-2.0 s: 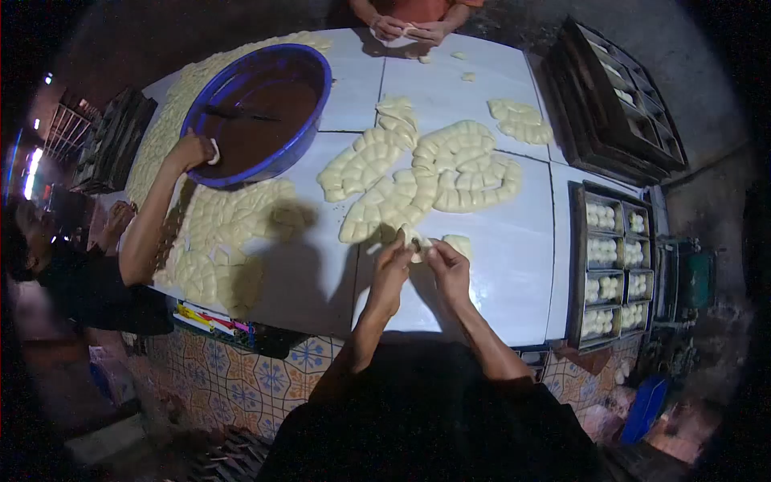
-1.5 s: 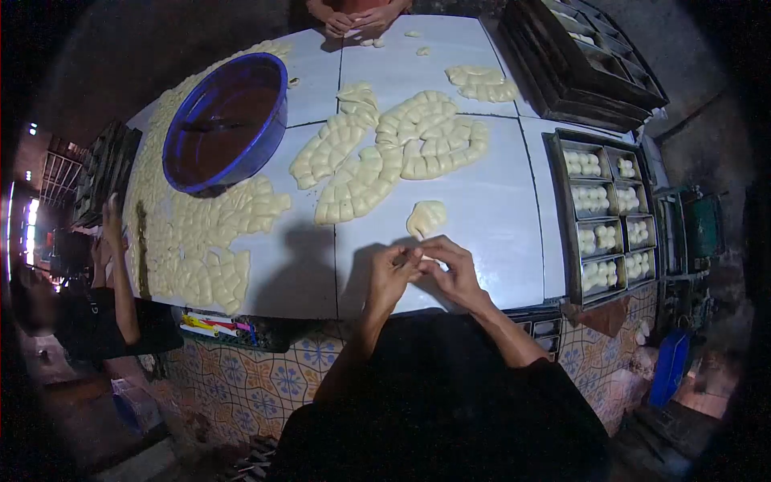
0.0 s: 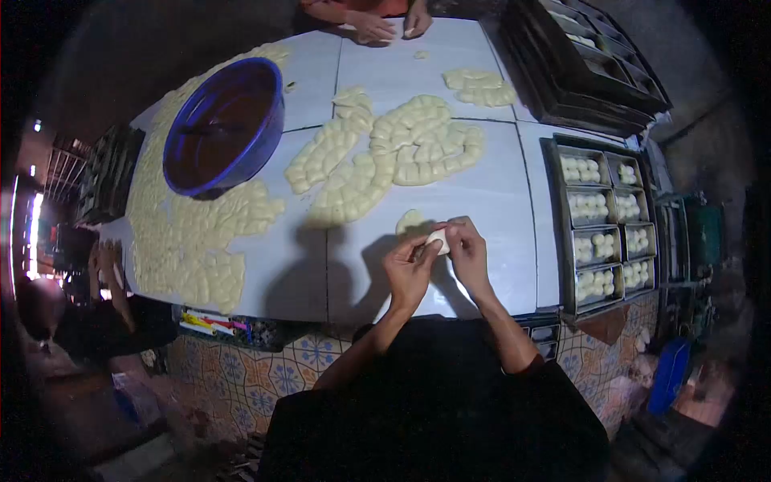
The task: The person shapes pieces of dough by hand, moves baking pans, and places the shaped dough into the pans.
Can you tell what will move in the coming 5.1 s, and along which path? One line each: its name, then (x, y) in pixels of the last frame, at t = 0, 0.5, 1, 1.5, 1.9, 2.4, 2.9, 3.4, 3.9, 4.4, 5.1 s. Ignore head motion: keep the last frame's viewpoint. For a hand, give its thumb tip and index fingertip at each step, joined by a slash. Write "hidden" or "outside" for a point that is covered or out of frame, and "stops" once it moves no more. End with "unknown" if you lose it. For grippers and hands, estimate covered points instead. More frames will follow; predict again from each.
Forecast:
filled dough piece: (437, 241) (332, 164) (252, 127) (380, 235) (412, 266) (450, 246) (419, 236) stops
pale dough piece: (410, 222) (410, 222) (410, 222) (410, 222) (410, 222) (415, 223) (378, 232) (404, 257) (384, 271) (322, 264) (358, 234)
left hand: (439, 245)/(432, 233) (253, 167)/(314, 149) (251, 117)/(258, 130) (378, 243)/(374, 225) (407, 259)/(405, 259) (415, 240)/(406, 226) (364, 225)/(362, 220) (388, 268)/(383, 237) (381, 269)/(385, 246) (319, 265)/(319, 224) (353, 249)/(354, 232)
right hand: (452, 228)/(440, 224) (384, 232)/(376, 197) (365, 201)/(370, 177) (386, 242)/(377, 226) (409, 269)/(407, 260) (450, 255)/(446, 224) (425, 248)/(410, 218) (433, 241)/(428, 232) (393, 280)/(390, 262) (473, 248)/(483, 224) (360, 245)/(357, 222)

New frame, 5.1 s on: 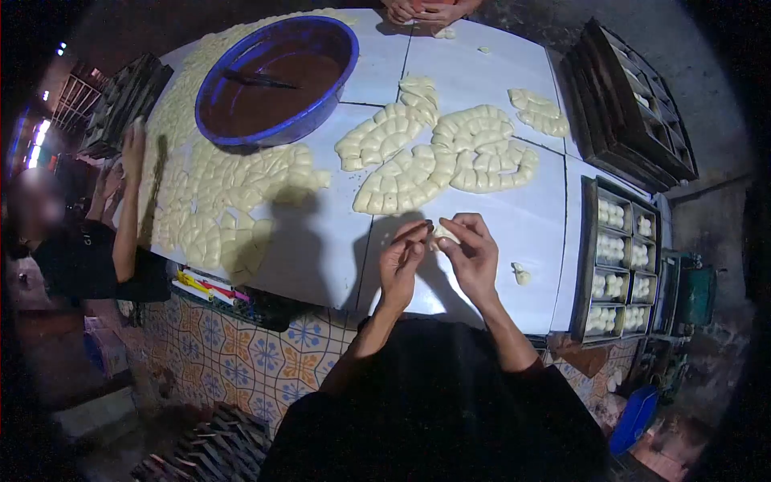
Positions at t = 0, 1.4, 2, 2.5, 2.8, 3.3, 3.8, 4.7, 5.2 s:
pale dough piece: (442, 234) (411, 191) (477, 258) (495, 284) (496, 260) stops
small dough piece: (520, 274) (520, 274) (520, 274) (520, 274) (504, 268) (469, 255) (451, 214) (423, 224) (466, 266)
left hand: (425, 246)/(427, 228) (358, 144)/(408, 168) (468, 265)/(467, 254) (487, 280)/(486, 261) (446, 260)/(445, 255) (478, 266)/(475, 247) (373, 201)/(443, 191) (394, 190)/(420, 200) (470, 264)/(467, 265)
right hand: (438, 244)/(440, 220) (424, 190)/(408, 187) (485, 262)/(484, 243) (493, 293)/(488, 259) (506, 275)/(505, 243) (479, 260)/(478, 244) (450, 237)/(438, 191) (439, 221)/(432, 215) (477, 273)/(476, 256)

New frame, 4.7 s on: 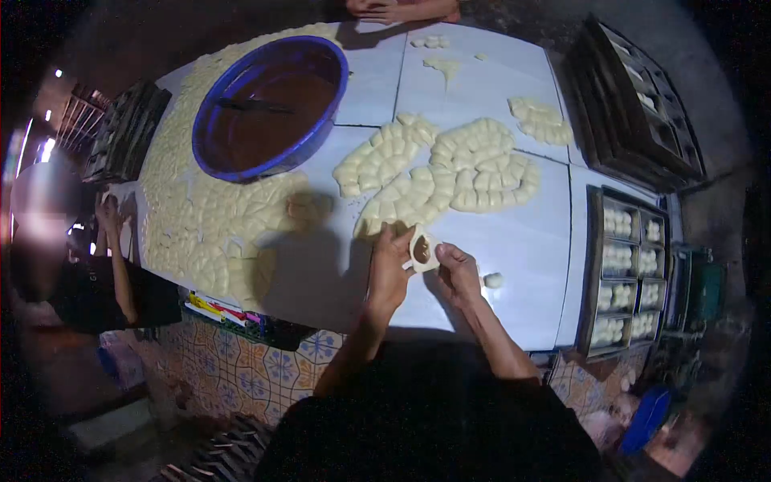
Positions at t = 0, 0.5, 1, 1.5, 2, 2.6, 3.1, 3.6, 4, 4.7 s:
filled dough piece: hidden hidden hidden (477, 284) (571, 259) hidden hidden hidden hidden hidden
filled dough piece: hidden hidden hidden (474, 273) (570, 243) hidden hidden hidden hidden hidden
pale dough piece: (493, 281) (495, 282) (498, 283) (500, 283) (591, 268) hidden hidden hidden hidden hidden
small dough piece: (423, 249) (466, 293) (491, 289) (486, 271) (572, 245) hidden hidden hidden hidden hidden
tray of dough-filled loaf pans: (625, 274) (625, 274) (625, 274) (625, 274) (625, 274) (625, 274) (625, 274) (626, 291) (599, 318) (556, 459)
left hand: (389, 225)/(417, 229) (467, 295)/(464, 294) (484, 300)/(477, 278) (475, 293)/(472, 258) (441, 274)/(428, 261) (465, 280)/(457, 263) (505, 273)/(509, 261) (623, 208)/(621, 190) (605, 228)/(597, 216) (571, 439)/(570, 428)
right hand: (437, 249)/(431, 242) (473, 306)/(472, 289) (498, 302)/(489, 280) (496, 288)/(489, 262) (599, 243)/(590, 233) (634, 225)/(635, 220) (644, 316)/(648, 318) (591, 349)/(588, 351) (569, 391)/(575, 385) outside

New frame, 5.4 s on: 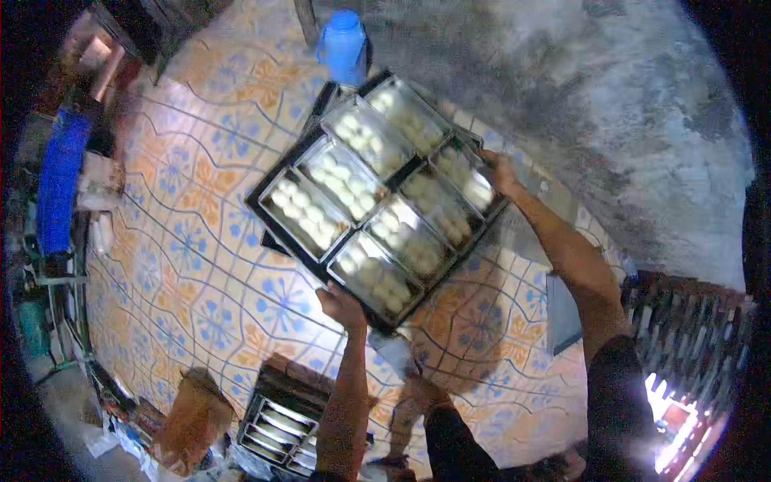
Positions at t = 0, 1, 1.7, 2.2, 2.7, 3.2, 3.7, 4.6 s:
tray of empty loaf pans: (283, 428) (283, 428) (298, 433) (300, 430) (313, 450) outside outside outside
left hand: (329, 281)/(336, 294) outside (309, 469)/(308, 468) (317, 462)/(317, 457) (314, 478)/(318, 474) outside unknown
right hand: (482, 167)/(483, 157) outside (353, 402)/(354, 391) (335, 409)/(337, 398) (358, 407)/(354, 402) outside outside unknown

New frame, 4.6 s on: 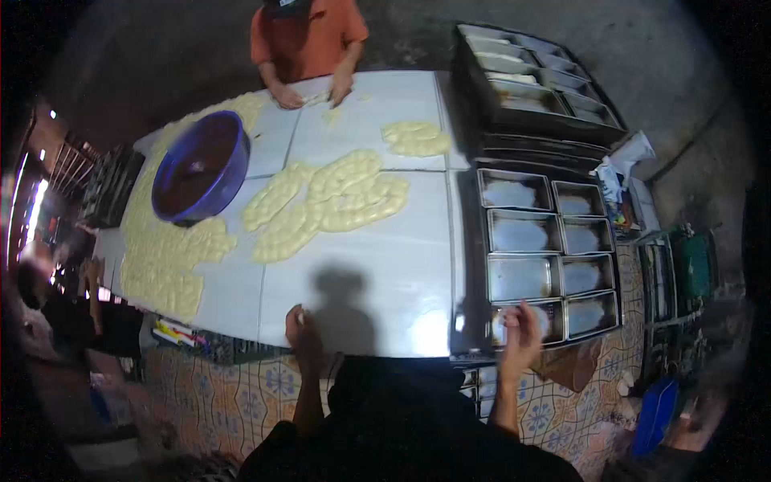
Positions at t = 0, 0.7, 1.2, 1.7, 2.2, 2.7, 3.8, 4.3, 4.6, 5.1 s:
filled dough piece: hidden (413, 183) (383, 282) (332, 287) (342, 284) (346, 284) (304, 254) (326, 291) (329, 303) (332, 296)
left hand: (307, 313)/(304, 308) (277, 294)/(277, 287) (369, 296)/(368, 251) (318, 273)/(327, 275) (306, 272)/(314, 254) (317, 279)/(316, 275) (241, 225)/(272, 227) (298, 286)/(306, 283) (305, 301)/(293, 277) (199, 299)/(193, 297)
right hand: (510, 318)/(520, 302) (397, 174)/(401, 175) (365, 275)/(371, 268) (363, 286)/(377, 267) (332, 283)/(336, 261) (308, 247)/(307, 250) (296, 246)/(291, 246) (307, 283)/(304, 271) (309, 291)/(312, 278) (279, 256)/(275, 243)

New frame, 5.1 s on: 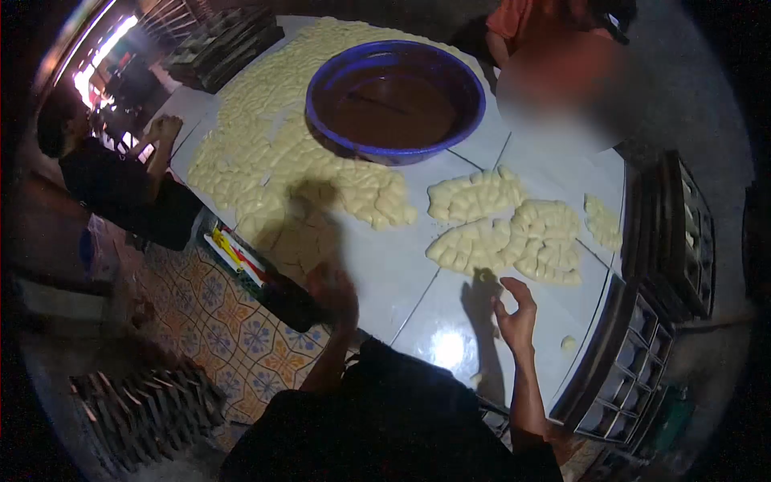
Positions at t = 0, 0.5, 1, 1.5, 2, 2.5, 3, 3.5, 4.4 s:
flat dough piece: (477, 380) (477, 380) (477, 380) (477, 380) (477, 380) (477, 380) (493, 357) (495, 331) (500, 328)
long metal spatula: (379, 102) (381, 102) (396, 63) stops
left hand: (333, 267)/(324, 261) (208, 169)/(206, 161) (213, 134)/(218, 128) (211, 111)/(212, 108) (358, 282)/(360, 275) (396, 300)/(396, 291) (497, 350)/(504, 348) (506, 337)/(509, 331) (507, 341)/(514, 331)
right hand: (502, 294)/(505, 279) (381, 96)/(385, 94) (378, 52)/(392, 52) (411, 82)/(416, 71) (502, 208)/(501, 199) (519, 386)/(527, 374) (519, 377)/(542, 349) (513, 342)/(515, 334) (523, 338)/(551, 315)

